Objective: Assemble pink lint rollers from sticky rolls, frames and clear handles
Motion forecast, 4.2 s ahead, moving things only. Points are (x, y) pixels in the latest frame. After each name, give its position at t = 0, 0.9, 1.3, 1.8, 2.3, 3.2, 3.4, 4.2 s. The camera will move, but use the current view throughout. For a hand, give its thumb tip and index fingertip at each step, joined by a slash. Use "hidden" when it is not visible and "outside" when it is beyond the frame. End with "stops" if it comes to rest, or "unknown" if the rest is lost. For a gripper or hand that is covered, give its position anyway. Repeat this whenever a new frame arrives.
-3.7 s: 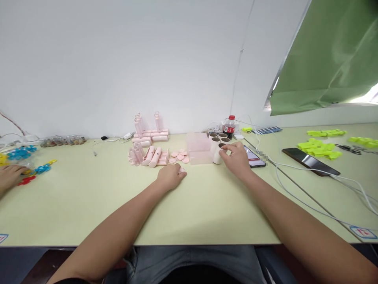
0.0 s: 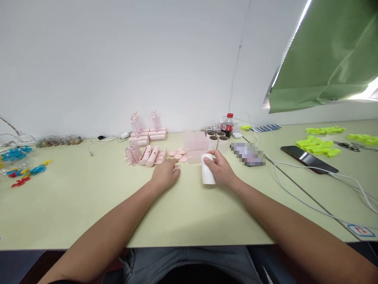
white sticky roll: (208, 170) (205, 164) (202, 163) (199, 163) (199, 163) (203, 161) (199, 160) (197, 180)
pink round end cap: (177, 163) (182, 165) (184, 165) (182, 163) (184, 163) (189, 160) (185, 159) (201, 190)
left hand: (177, 169)/(177, 164) (186, 167)/(185, 166) (185, 169)/(184, 162) (187, 168)/(186, 158) (186, 168)/(185, 159) (195, 179)/(187, 155) (194, 178)/(185, 155) (181, 164)/(182, 161)
right hand: (203, 158)/(206, 157) (206, 153)/(205, 152) (206, 155)/(208, 156) (203, 158)/(208, 157) (202, 159)/(205, 159) (205, 155)/(207, 157) (210, 155)/(206, 152) (197, 194)/(190, 170)

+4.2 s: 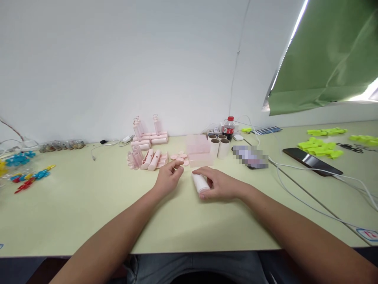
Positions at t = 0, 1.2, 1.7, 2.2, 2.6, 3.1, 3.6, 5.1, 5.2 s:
white sticky roll: (200, 184) (208, 172) (207, 170) (204, 170) (206, 171) (205, 169) (211, 167) stops
pink round end cap: (204, 193) (203, 176) (201, 173) (198, 172) hidden hidden hidden (200, 173) (200, 173)
clear pink handle: (131, 161) (131, 161) (131, 161) (131, 161) (131, 161) (127, 161) (187, 181) (214, 176) (217, 171)
pink hanging ring plug: hidden hidden hidden hidden hidden hidden hidden (173, 180) (187, 169)
left hand: (184, 168)/(184, 165) (194, 183)/(195, 180) (192, 181)/(193, 178) (158, 153)/(159, 153) (128, 152)/(129, 147) (125, 152)/(121, 157) (183, 177)/(185, 175) (173, 179)/(167, 178) (186, 174)/(179, 172)
right hand: (201, 197)/(193, 173) (202, 179)/(205, 167) (201, 175)/(203, 164) (201, 173)/(200, 166) (199, 175)/(198, 172) (200, 172)/(199, 170) (192, 191)/(189, 185) (218, 160)/(204, 173) (222, 160)/(207, 169)

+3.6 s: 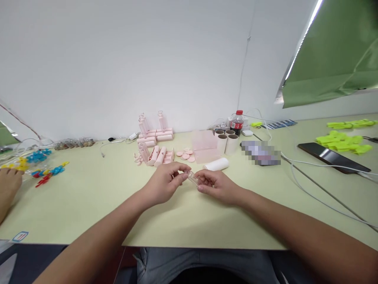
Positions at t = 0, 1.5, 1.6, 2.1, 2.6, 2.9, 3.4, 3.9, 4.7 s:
clear pink handle: (193, 177) (221, 173) (224, 168) (217, 170) (217, 172) (218, 174) (217, 177) (218, 176) (213, 172)
pink hanging ring plug: hidden (179, 176) (192, 166) (193, 171) (195, 176) (196, 178) (197, 183) (198, 182) (196, 173)
left hand: (188, 174)/(190, 172) (178, 175)/(172, 175) (192, 171)/(185, 169) (196, 177)/(191, 173) (201, 181)/(198, 181) (201, 182)/(198, 182) (203, 189)/(189, 190) (203, 187)/(191, 189) (203, 179)/(199, 175)
right hand: (198, 188)/(194, 182) (226, 156)/(211, 169) (230, 156)/(213, 166) (214, 171)/(205, 166) (219, 168)/(205, 171) (213, 172)/(206, 173) (213, 177)/(205, 178) (211, 177)/(205, 178) (206, 174)/(203, 168)

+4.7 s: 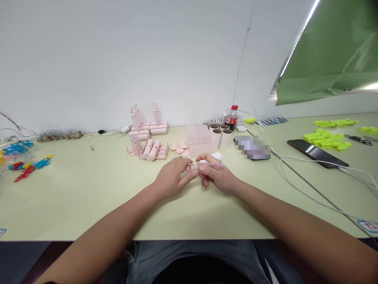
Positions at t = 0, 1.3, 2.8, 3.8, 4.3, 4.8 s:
clear pink handle: (207, 166) (194, 160) (179, 166) stops
pink hanging ring plug: (189, 167) hidden (160, 170) stops
pink roller frame: (154, 151) (154, 151) (156, 149) (197, 150) (203, 149) (206, 153)
left hand: (196, 173)/(193, 169) (187, 166)/(189, 163) (157, 157)/(154, 153) (197, 165)/(196, 167) (199, 167)/(198, 164) (194, 166)/(193, 158)
right hand: (199, 168)/(196, 163) (214, 164)/(203, 146) (206, 162)/(203, 146) (209, 148)/(216, 143) (226, 141)/(221, 142) (219, 144)/(198, 150)

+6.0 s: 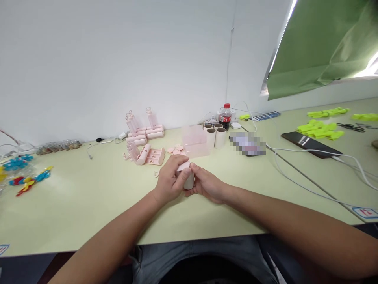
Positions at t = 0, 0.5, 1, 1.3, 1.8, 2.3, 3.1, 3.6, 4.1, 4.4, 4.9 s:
white sticky roll: (188, 180) (204, 164) (212, 157) (211, 158) (210, 160) (209, 161) (206, 161) stops
clear pink handle: (174, 168) (174, 168) (178, 162) (182, 164) (185, 165) (186, 167) stops
pink roller frame: (184, 167) (201, 161) (204, 159) (203, 160) (203, 162) (202, 162) (200, 163) stops
left hand: (188, 169)/(190, 161) (175, 159)/(178, 154) (181, 165)/(182, 162) (184, 169)/(187, 160) (182, 169)/(189, 160) (188, 171)/(187, 164) (184, 169)/(190, 163) stops
right hand: (190, 162)/(181, 176) (208, 147)/(190, 162) (203, 153)/(202, 152) (203, 153)/(202, 153) (202, 155)/(200, 153) (202, 155)/(199, 154) (198, 156)/(198, 154) (196, 158)/(197, 156) stops

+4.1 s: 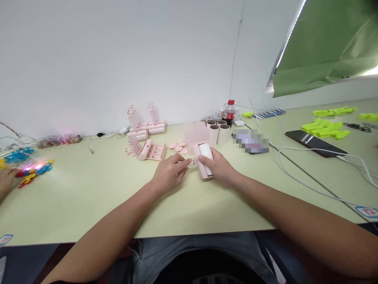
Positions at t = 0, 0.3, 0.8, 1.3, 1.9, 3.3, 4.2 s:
white sticky roll: (207, 159) (207, 159) (206, 159) (207, 160) (205, 162) (178, 168) (177, 174)
clear pink handle: (190, 163) (190, 163) (191, 163) (191, 164) (190, 165) (195, 171) (200, 174)
pink roller frame: (200, 161) (200, 161) (199, 161) (199, 162) (198, 164) (186, 171) (188, 176)
left hand: (185, 167)/(191, 161) (185, 167)/(191, 161) (185, 167)/(191, 161) (186, 168)/(191, 162) (187, 169)/(192, 164) (187, 168)/(177, 143) unknown
right hand: (197, 155)/(199, 152) (198, 156)/(200, 151) (198, 155)/(199, 151) (198, 156)/(199, 152) (196, 158)/(197, 153) (192, 175)/(192, 174) (196, 179)/(189, 173)

